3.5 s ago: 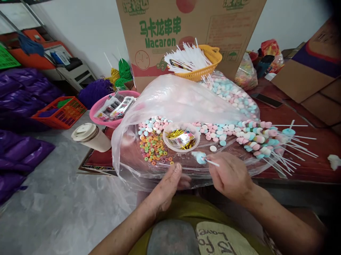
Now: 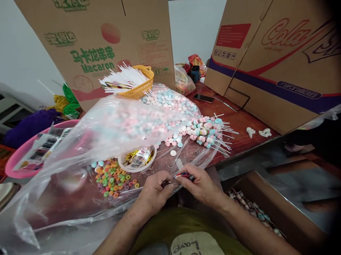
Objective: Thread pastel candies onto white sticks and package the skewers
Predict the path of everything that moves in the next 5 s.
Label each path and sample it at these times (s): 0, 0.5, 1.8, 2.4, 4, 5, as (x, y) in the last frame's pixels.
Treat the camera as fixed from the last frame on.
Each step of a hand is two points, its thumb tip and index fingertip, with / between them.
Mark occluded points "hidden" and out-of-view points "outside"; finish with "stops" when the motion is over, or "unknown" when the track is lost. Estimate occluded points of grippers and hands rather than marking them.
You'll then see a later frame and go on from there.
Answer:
pink and white candy skewer: hidden hidden (170, 148) (186, 145) (183, 181) (182, 180)
clear printed candy wrapper: (175, 179) (178, 175) (168, 173) (168, 169) (165, 190) (171, 184)
left hand: (175, 183)/(173, 188) (174, 178)/(174, 183) (164, 179)/(168, 173) (160, 174)/(163, 180) (180, 209)/(170, 198) (181, 189)/(169, 179)
right hand: (178, 178)/(179, 180) (187, 162)/(192, 172) (171, 172)/(172, 172) (176, 163)/(179, 170) (208, 169)/(201, 171) (208, 179)/(202, 183)

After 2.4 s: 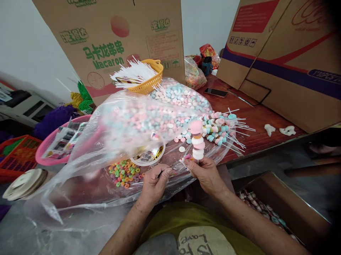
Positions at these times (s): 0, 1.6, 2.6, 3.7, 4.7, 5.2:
pink and white candy skewer: (198, 142) (193, 178) (192, 177) (178, 180) (164, 187) (156, 200)
clear printed candy wrapper: (178, 165) (175, 185) (180, 180) (180, 179) (165, 184) (156, 200)
left hand: (170, 169)/(173, 175) (190, 205)/(179, 193) (190, 185)/(179, 175) (186, 191)/(179, 183) (171, 178)/(172, 185) (169, 183)/(169, 194)
right hand: (186, 160)/(190, 167) (221, 167)/(214, 169) (220, 177)/(214, 181) (200, 172)/(198, 175) (175, 174)/(175, 173) (171, 173)/(169, 173)

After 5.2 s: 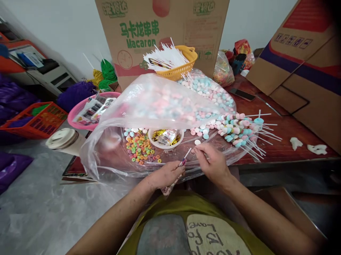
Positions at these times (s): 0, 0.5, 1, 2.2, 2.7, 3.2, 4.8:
pink and white candy skewer: (173, 178) (158, 176) (144, 174) (167, 169) (168, 166) (171, 169) (186, 174)
clear printed candy wrapper: (173, 178) (158, 176) (144, 174) (167, 169) (168, 166) (171, 169) (186, 174)
gold twist tie: hidden hidden hidden (170, 150) (174, 153) (172, 157) (204, 175)
left hand: (188, 167)/(184, 177) (175, 180)/(176, 181) (148, 157)/(149, 162) (169, 151)/(168, 152) (172, 152)/(172, 158) (175, 159)/(176, 166) (199, 178)/(196, 180)

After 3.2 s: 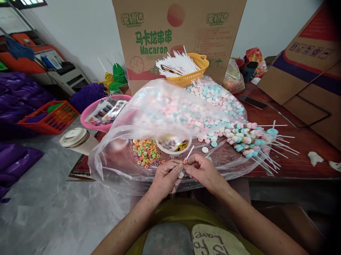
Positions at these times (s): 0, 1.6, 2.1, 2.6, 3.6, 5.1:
pink and white candy skewer: (179, 176) (193, 181) hidden hidden hidden hidden
clear printed candy wrapper: (179, 176) (193, 181) hidden hidden hidden hidden
gold twist tie: (181, 163) (213, 185) hidden hidden hidden hidden
clear printed candy wrapper: hidden hidden (179, 140) (189, 149) (213, 168) (186, 191)
left hand: (184, 166)/(185, 173) (208, 188)/(204, 189) (185, 138)/(180, 144) unknown
right hand: (183, 167)/(187, 169) (234, 181)/(233, 183) unknown

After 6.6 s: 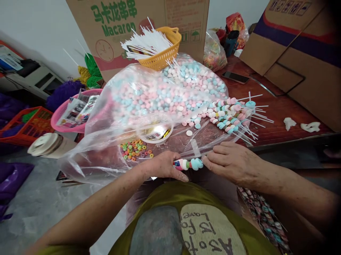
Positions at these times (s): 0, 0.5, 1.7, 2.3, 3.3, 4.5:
blue, white and pink candy skewer: (186, 164) (183, 167) (183, 169) (181, 162) (181, 160) (184, 166)
clear printed candy wrapper: (170, 167) (167, 169) (160, 180) (168, 164) (175, 161) (173, 167)
left hand: (190, 182)/(178, 170) (177, 185)/(175, 177) (193, 190)/(195, 169) (172, 174)/(169, 166) (181, 167)/(176, 157) (178, 181)/(186, 150)
right hand: (211, 165)/(206, 165) (207, 166)/(205, 167) (196, 167)/(193, 167) (208, 159)/(201, 162) (203, 161)/(200, 164) (208, 164)/(207, 169)

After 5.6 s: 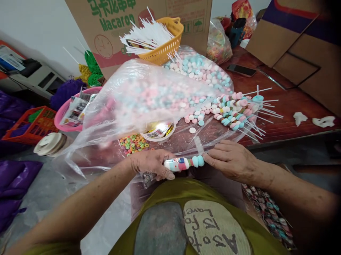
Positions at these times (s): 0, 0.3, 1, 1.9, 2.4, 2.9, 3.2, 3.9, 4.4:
blue, white and pink candy skewer: (184, 164) (183, 163) (180, 163) (186, 160) (180, 165) (181, 154) (170, 141) (161, 140) (163, 135)
clear printed candy wrapper: (170, 166) (174, 164) (172, 164) (181, 160) (174, 166) (179, 154) (158, 131) (143, 130) (153, 125)
left hand: (175, 182)/(174, 173) (181, 178)/(178, 169) (175, 182)/(179, 167) (188, 165)/(183, 158) (176, 184)/(185, 167) (175, 150)/(179, 149) (164, 123)/(163, 120) (146, 119)/(157, 132) (157, 125)/(164, 129)
right hand: (213, 161)/(204, 160) (210, 161)/(205, 165) (203, 160)/(197, 161) (205, 158)/(205, 162) (198, 161)/(195, 161) (194, 158)/(194, 165) (186, 153)/(190, 164) (183, 154)/(180, 155) (180, 151)/(179, 156)

